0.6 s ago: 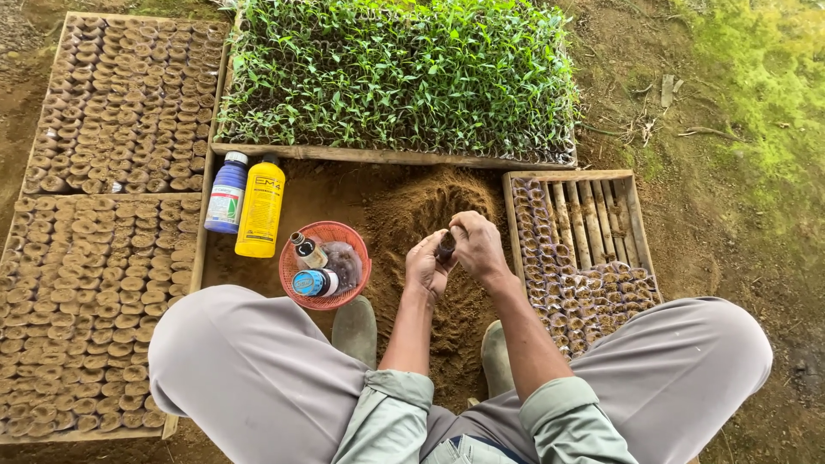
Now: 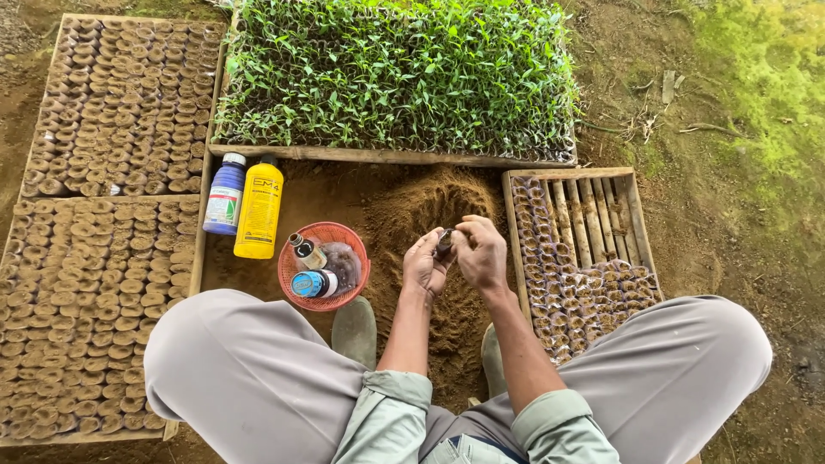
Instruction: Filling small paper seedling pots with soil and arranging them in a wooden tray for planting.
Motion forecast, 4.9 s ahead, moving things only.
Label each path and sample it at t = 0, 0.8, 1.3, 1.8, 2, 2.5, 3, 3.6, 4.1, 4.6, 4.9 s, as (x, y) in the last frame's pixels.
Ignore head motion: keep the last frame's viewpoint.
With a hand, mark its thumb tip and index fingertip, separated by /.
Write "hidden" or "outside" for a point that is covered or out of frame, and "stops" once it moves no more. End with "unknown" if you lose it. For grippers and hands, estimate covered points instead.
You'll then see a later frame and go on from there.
right hand: (460, 230)/(459, 227) (443, 315)/(445, 301) (465, 255)/(463, 249) (448, 231)/(441, 224) (446, 232)/(436, 225) (429, 307)/(431, 290) (441, 327)/(439, 320) (456, 229)/(457, 222) (450, 229)/(443, 222) (458, 234)/(456, 233) (420, 309)/(422, 288)

